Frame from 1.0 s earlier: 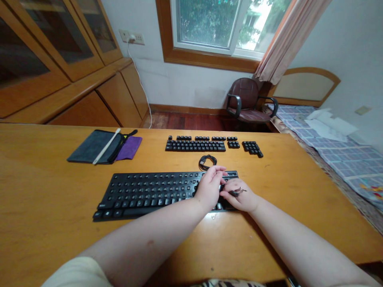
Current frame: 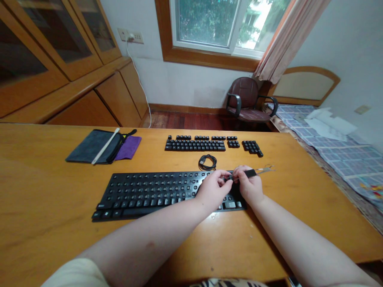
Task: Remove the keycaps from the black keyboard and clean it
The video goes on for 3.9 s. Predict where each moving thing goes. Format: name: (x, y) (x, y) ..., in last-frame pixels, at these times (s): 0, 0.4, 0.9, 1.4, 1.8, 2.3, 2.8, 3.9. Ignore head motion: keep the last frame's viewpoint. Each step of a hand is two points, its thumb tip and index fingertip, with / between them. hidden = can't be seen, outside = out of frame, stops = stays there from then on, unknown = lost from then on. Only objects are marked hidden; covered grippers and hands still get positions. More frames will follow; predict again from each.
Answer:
wire keycap puller: (250, 173) (249, 181) (248, 181) (245, 186) (245, 182) (246, 180) (258, 160) (254, 158)
small black keycap: (230, 177) (229, 176) (227, 175) (227, 175) (227, 175) (232, 170) (248, 155) (248, 153)
left hand: (231, 182)/(231, 176) (228, 181)/(231, 175) (231, 180)/(232, 172) (225, 173)/(227, 171) (229, 179)/(230, 171) (225, 172)/(227, 166) (224, 174)/(225, 168) (225, 175)/(226, 169)
right hand: (238, 171)/(235, 178) (233, 179)/(232, 182) (235, 176)/(232, 180) (234, 184)/(229, 182) (232, 179)/(231, 179) (237, 173)/(232, 168) (248, 157)/(248, 155) (249, 156)/(249, 153)

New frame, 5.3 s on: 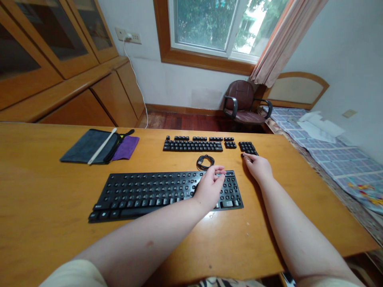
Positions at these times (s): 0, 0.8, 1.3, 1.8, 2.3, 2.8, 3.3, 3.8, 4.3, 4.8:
wire keycap puller: (250, 160) (251, 160) (251, 159) (251, 158) (251, 159) (251, 158) (255, 158) (255, 173) (248, 178) (221, 183)
left hand: (222, 176)/(224, 170) (223, 177)/(224, 170) (223, 178)/(224, 170) (223, 178)/(224, 170) (223, 178)/(224, 170) (223, 179)/(225, 170) (223, 178)/(224, 170) (222, 179)/(224, 171) (230, 187)/(238, 184) (254, 258)/(253, 254)
right hand: (245, 158)/(244, 154) (246, 160)/(247, 158) (246, 158)/(246, 155) (247, 156)/(247, 155) (246, 157)/(246, 154) (247, 157)/(246, 153) (251, 154)/(250, 153) (251, 173)/(241, 179) (239, 177)/(235, 184) (222, 186)/(218, 185)

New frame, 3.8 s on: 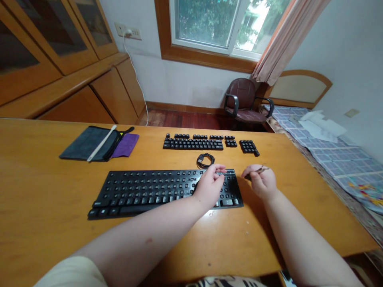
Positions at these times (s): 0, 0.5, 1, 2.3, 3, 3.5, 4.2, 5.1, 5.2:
wire keycap puller: (256, 172) (249, 177) (221, 181) (230, 196) (231, 189) (226, 176) (221, 186) (225, 179) (225, 179)
small black keycap: hidden hidden (208, 197) (208, 198) (208, 191) (209, 169) (207, 172) stops
left hand: (222, 177)/(225, 169) (230, 185)/(239, 182) (254, 256)/(252, 252) (219, 242)/(223, 208) (208, 192)/(211, 184) (206, 172)/(210, 165) (205, 171)/(209, 166) (205, 172)/(208, 168) (204, 172)/(207, 168)
right hand: (251, 172)/(242, 177) (239, 176)/(235, 182) (222, 184)/(218, 183) (213, 199)/(211, 200) (213, 191)/(211, 189) (213, 176)/(210, 173) (211, 185)/(207, 179) (215, 178)/(212, 174) (217, 177)/(213, 177)

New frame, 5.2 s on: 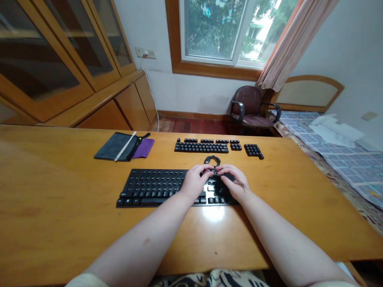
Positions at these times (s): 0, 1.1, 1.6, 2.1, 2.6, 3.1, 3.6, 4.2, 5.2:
black keyboard: (182, 187) (182, 187) (182, 187) (182, 187) (182, 187) (182, 187) (182, 187) (193, 190) (194, 188)
wire keycap puller: (230, 177) (229, 177) (244, 156) (244, 157) (243, 157) (243, 157) (223, 175) (232, 175) (213, 183)
small black keycap: (215, 171) (221, 170) (240, 152) stops
left hand: (211, 172)/(214, 168) (213, 170)/(213, 165) (210, 167)/(212, 165) (210, 168)/(212, 166) (210, 168)/(212, 166) (210, 168)/(212, 166) (204, 164)/(208, 166) (205, 169)/(209, 169) (202, 168)/(207, 168)
right hand: (222, 176)/(219, 175) (226, 174)/(221, 166) (241, 156)/(239, 154) (242, 157)/(241, 157) (241, 156)/(239, 155) (241, 156)/(239, 154) (219, 180)/(216, 170) (232, 179)/(227, 175) (202, 189)/(211, 192)

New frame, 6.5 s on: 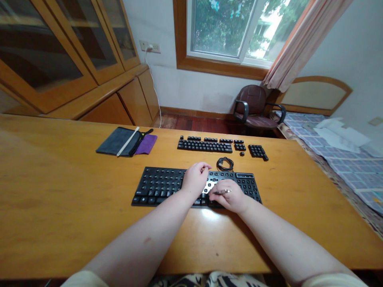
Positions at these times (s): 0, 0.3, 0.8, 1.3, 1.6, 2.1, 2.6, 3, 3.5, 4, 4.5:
wire keycap puller: (221, 192) (219, 185) (211, 184) (211, 191) (213, 193) (212, 192) (213, 198) (215, 198) (218, 198) (226, 182) (234, 167)
long black keycap: hidden hidden hidden hidden hidden hidden hidden hidden hidden (212, 190) (218, 178)
left hand: (206, 168)/(211, 169) (205, 168)/(211, 169) (206, 168)/(211, 169) (206, 168)/(211, 169) (206, 168)/(212, 169) (206, 169)/(211, 169) (206, 169)/(211, 169) (206, 169)/(212, 170) (206, 170)/(212, 170) (207, 170)/(212, 170) (220, 186)/(222, 172)
right hand: (207, 198)/(208, 199) (209, 188)/(208, 191) (203, 193)/(208, 192) (203, 199)/(206, 198) (204, 202)/(207, 201) (205, 198)/(207, 198) (206, 203)/(208, 201) (208, 202)/(209, 202) (211, 202)/(211, 203) (216, 185)/(213, 188) (227, 166)/(222, 171)

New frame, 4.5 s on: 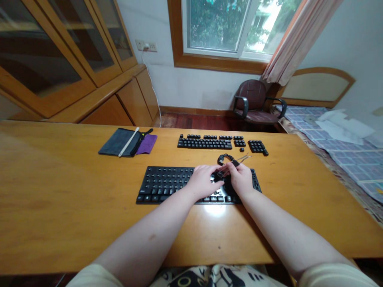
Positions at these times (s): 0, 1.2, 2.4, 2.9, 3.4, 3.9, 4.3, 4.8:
wire keycap puller: (234, 163) (229, 163) (243, 154) (247, 151) (237, 153) (234, 154) (233, 157) (233, 157)
long black keycap: (219, 175) (224, 161) (234, 153) (233, 151) (233, 151) (230, 153) (229, 153) (227, 151)
left hand: (221, 182)/(223, 168) (215, 169)/(214, 168) (221, 180)/(215, 168) (220, 178)/(214, 169) stops
right hand: (227, 162)/(222, 168) (229, 164)/(226, 164) (240, 155)/(240, 152) (244, 152)/(241, 148) (237, 155)/(234, 150) (234, 155)/(232, 153) (231, 158)/(229, 154) (232, 158)/(227, 150)

